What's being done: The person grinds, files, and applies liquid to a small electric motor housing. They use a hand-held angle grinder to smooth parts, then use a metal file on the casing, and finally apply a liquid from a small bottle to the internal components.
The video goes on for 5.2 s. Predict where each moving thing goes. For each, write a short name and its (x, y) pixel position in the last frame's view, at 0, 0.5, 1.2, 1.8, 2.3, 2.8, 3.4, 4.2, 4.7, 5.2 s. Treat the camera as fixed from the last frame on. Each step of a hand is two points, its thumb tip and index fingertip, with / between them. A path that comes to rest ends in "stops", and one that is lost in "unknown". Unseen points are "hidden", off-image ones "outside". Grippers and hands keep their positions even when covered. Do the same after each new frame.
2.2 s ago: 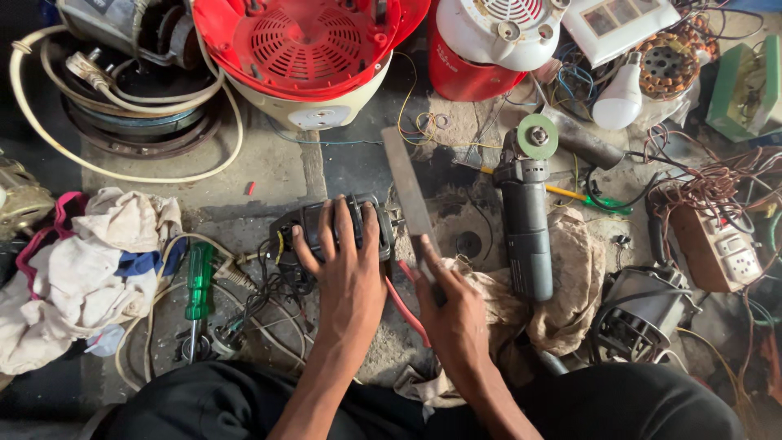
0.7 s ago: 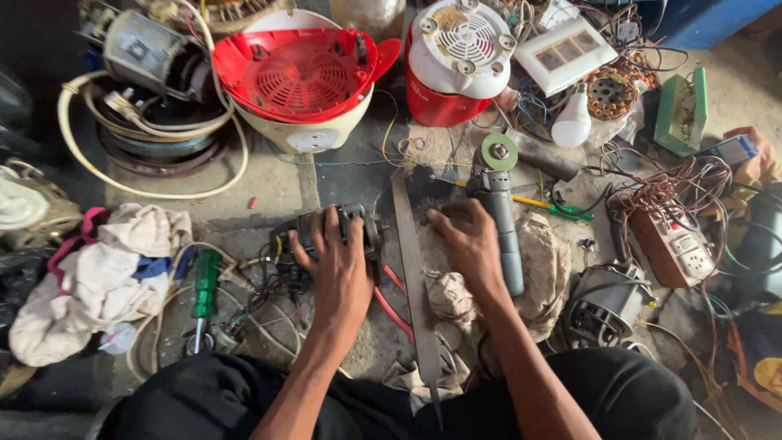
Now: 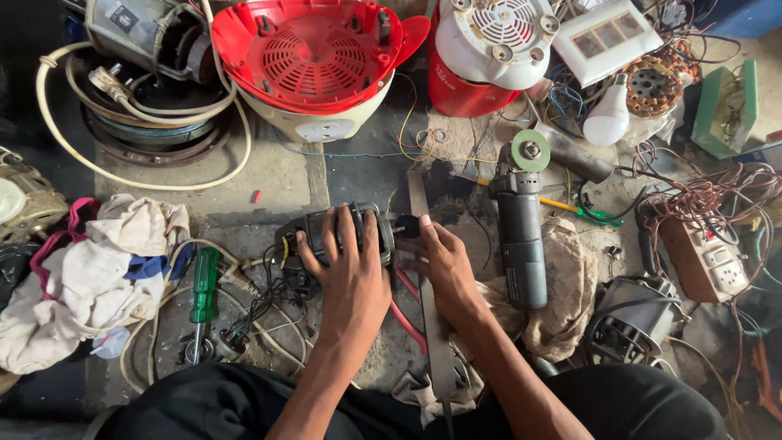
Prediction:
small black round coupler: (408, 226) (404, 227) (405, 224) (405, 221) (403, 223) (409, 226) (404, 222) (433, 227) (407, 229) (407, 229)
right hand: (425, 219)/(404, 223) (421, 223)/(402, 231) (411, 236)/(408, 223) (410, 236)/(407, 222) (408, 236)/(407, 220) (408, 234)/(407, 209) (410, 236)/(404, 214) (426, 232)/(426, 213) (404, 241)/(396, 223) (406, 241)/(397, 222)

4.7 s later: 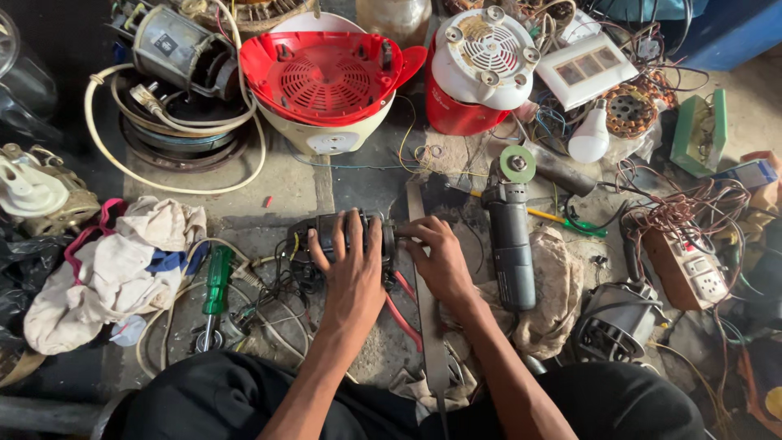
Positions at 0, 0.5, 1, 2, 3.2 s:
long flat metal file: (426, 296) (426, 296) (426, 296) (426, 296) (418, 262)
small black round coupler: (407, 235) (407, 235) (412, 235) (433, 235) hidden
right hand: (404, 245)/(397, 228) (406, 244)/(398, 227) (408, 245)/(407, 233) (423, 234)/(424, 230) (401, 270)/(406, 232)

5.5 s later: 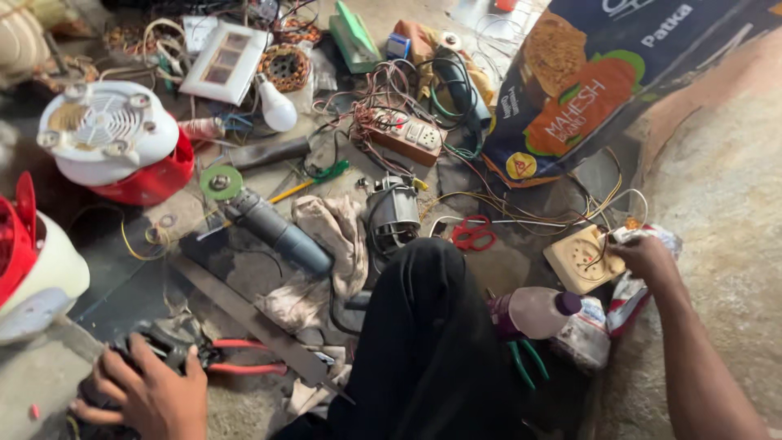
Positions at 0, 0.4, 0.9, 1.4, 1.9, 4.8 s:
small dark electric motor: (144, 367) (117, 385) (111, 394) (112, 387) (121, 383) outside
angle grinder with green disc: (265, 224) (265, 224) (265, 224) (264, 226) (339, 144) hidden
left hand: (193, 355)/(141, 346) (184, 359)/(121, 345) (180, 365)/(118, 351) (181, 365)/(119, 349) (181, 365)/(123, 346) outside
right hand: (603, 242)/(614, 250) (577, 239)/(589, 242) (503, 162)/(504, 127) (255, 253)/(278, 206) (338, 182)/(356, 140) (350, 265)/(350, 229)

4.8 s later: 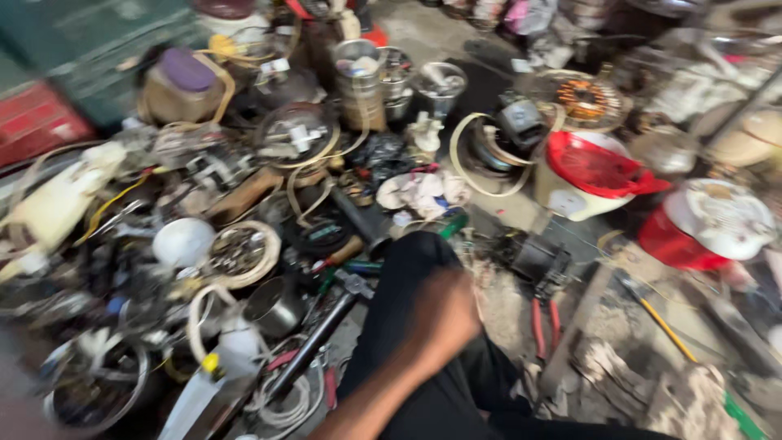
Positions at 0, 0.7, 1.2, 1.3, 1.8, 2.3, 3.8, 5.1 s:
small dark electric motor: (535, 260) (535, 260) (535, 260) (535, 260) (535, 260) (536, 244) (549, 224) (547, 225)
small oil bottle with red nozzle: (340, 254) (340, 254) (406, 255) (420, 256) (489, 257) (622, 271) (606, 161) (595, 169)
left hand: (469, 303)/(464, 302) (347, 259)/(354, 243) (345, 252)/(345, 252) (345, 252)/(348, 251) (493, 263)/(476, 248) (554, 264)/(559, 235) (559, 239)/(544, 210) (558, 240)/(544, 215)
right hand: (683, 409)/(728, 408) outside (685, 418)/(709, 412) (617, 366)/(628, 358) (511, 278)/(488, 280) (625, 302)/(594, 295) (609, 190)/(635, 190) (597, 192)/(622, 190)

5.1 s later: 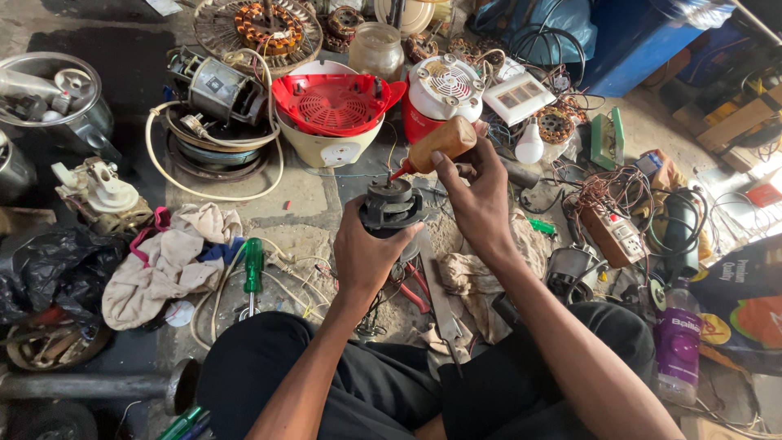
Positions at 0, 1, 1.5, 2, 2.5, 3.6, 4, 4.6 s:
small dark electric motor: (390, 210) (382, 203) (380, 202) (375, 191) (382, 194) (407, 213) (407, 213) (399, 201)
small oil bottle with red nozzle: (440, 145) (471, 187) (482, 179) (471, 212) stops
left hand: (419, 227)/(379, 202) (412, 224)/(355, 185) (412, 223)/(350, 188) (405, 213)/(348, 175) (410, 217)/(351, 175) (426, 240)/(383, 186) (430, 240)/(382, 197) (423, 227)/(375, 184)
right hand: (436, 159)/(448, 135) (491, 190)/(461, 191) (500, 182)/(467, 185) (482, 214)/(462, 214) (480, 238)/(449, 238) (449, 127)/(442, 137) (443, 195)/(430, 192) (438, 195)/(424, 188)

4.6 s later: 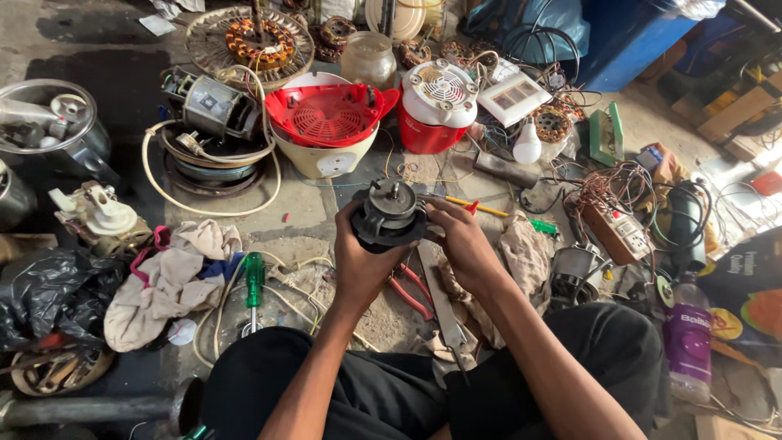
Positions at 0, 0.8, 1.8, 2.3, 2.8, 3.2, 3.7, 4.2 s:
small dark electric motor: (390, 215) (405, 237) (411, 256) (419, 247) (422, 241) (416, 248) (407, 256) (404, 256)
left hand: (415, 240)/(365, 200) (421, 250)/(394, 213) (413, 236)/(401, 228) (432, 245)/(404, 219) (439, 253)/(394, 203) (432, 244)/(403, 219) (411, 240)/(390, 237) (412, 242)/(385, 240)
right hand: (429, 207)/(416, 200) (408, 277)/(423, 226) (408, 267)/(417, 238) (413, 270)/(425, 235) (420, 270)/(433, 229) (414, 269)/(425, 237) (450, 235)/(482, 222) (461, 216)/(471, 206)

